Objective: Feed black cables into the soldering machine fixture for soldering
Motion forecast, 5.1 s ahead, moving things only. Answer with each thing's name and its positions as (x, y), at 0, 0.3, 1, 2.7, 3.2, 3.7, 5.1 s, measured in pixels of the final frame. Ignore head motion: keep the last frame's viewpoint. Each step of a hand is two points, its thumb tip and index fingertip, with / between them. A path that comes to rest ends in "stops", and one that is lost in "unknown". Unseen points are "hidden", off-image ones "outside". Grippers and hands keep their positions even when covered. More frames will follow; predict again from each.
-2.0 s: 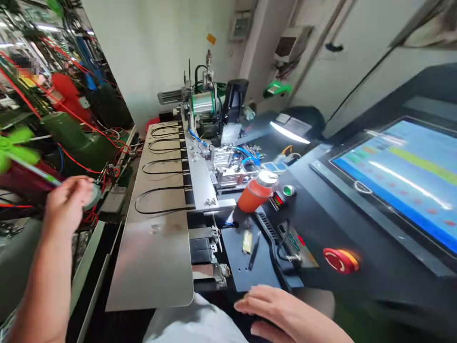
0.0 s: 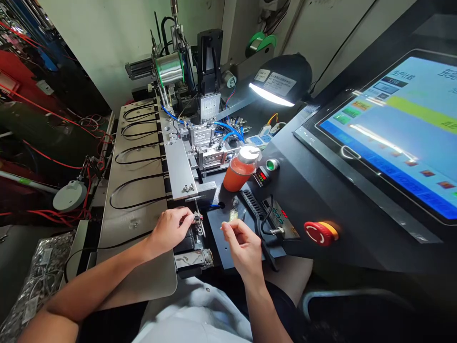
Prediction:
black cable: (96, 249) (97, 248) (97, 245) (144, 215) (132, 213) (112, 210) (110, 229)
left hand: (192, 215)/(193, 224) (193, 215)/(194, 224) (193, 216)/(192, 220) (137, 215)/(139, 221) unknown
right hand: (222, 222)/(223, 236) (221, 223)/(221, 235) (203, 210)/(207, 224) (260, 249)/(251, 240) (236, 246)/(224, 247) (227, 235)/(219, 243) (223, 223)/(221, 235)

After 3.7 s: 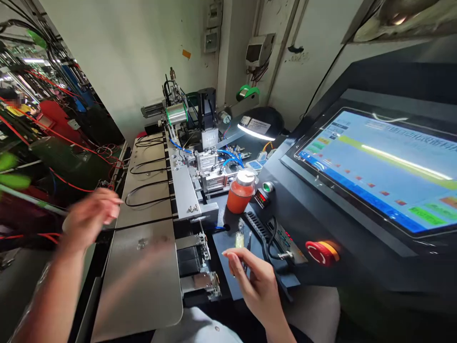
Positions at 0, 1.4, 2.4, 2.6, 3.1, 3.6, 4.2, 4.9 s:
black cable: (129, 226) (122, 247) (122, 246) (123, 246) (122, 247) (117, 244) (117, 245) (122, 221)
left hand: (134, 204)/(145, 209) (198, 235)/(199, 247) (199, 235)/(200, 246) (198, 235)/(200, 246) (200, 235)/(201, 245) (197, 239)/(204, 238) (190, 241)/(188, 244) (119, 209)/(124, 208)
right hand: (231, 254)/(224, 263) (228, 244)/(228, 257) (213, 238)/(208, 243) (213, 242)/(207, 243) (211, 232)/(213, 246) (209, 230)/(214, 245) (215, 242)/(205, 241) unknown

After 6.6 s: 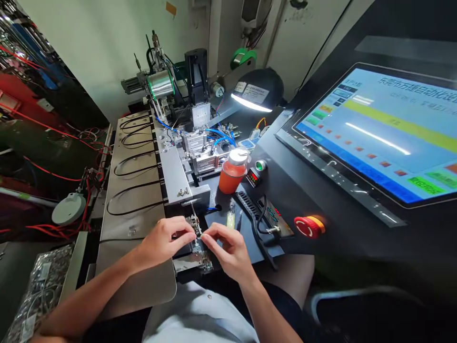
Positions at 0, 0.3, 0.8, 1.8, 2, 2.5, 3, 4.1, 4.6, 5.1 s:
black cable: (114, 239) (108, 258) (92, 252) (95, 250) (96, 249) (111, 233) (110, 235) (120, 219) (115, 218) (109, 217)
left hand: (195, 234)/(192, 243) (197, 227)/(195, 237) (188, 219)/(190, 229) (189, 219)/(190, 229) (189, 219)/(189, 229) (187, 223)/(196, 221) (189, 224)/(195, 223) (107, 221)/(109, 227) unknown
right hand: (202, 235)/(204, 247) (204, 230)/(202, 243) (224, 221)/(222, 233) (212, 218)/(212, 229) (200, 213)/(204, 226) (200, 213)/(205, 227) (202, 213)/(206, 227) (247, 239)/(240, 234) (227, 233)/(219, 241) (226, 232)/(220, 240)

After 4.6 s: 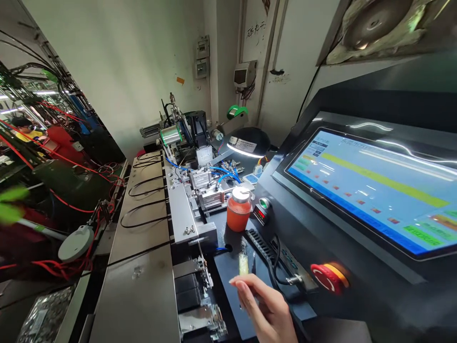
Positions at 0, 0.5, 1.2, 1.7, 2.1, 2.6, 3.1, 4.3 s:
black cable: (125, 255) (120, 254) (117, 284) (115, 279) (116, 278) stops
right hand: (237, 280)/(230, 291) (237, 279)/(231, 290) (211, 286)/(213, 304) (220, 274)/(220, 289) (223, 272)/(225, 289) (221, 271)/(223, 287) (224, 271)/(226, 287) (214, 258)/(220, 274)

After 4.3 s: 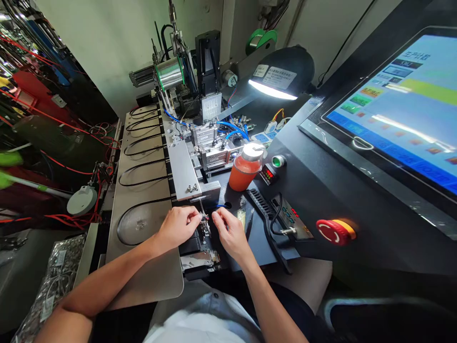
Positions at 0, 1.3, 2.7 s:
right hand: (213, 213)/(218, 227) (215, 221)/(204, 218) (217, 219)/(210, 221)

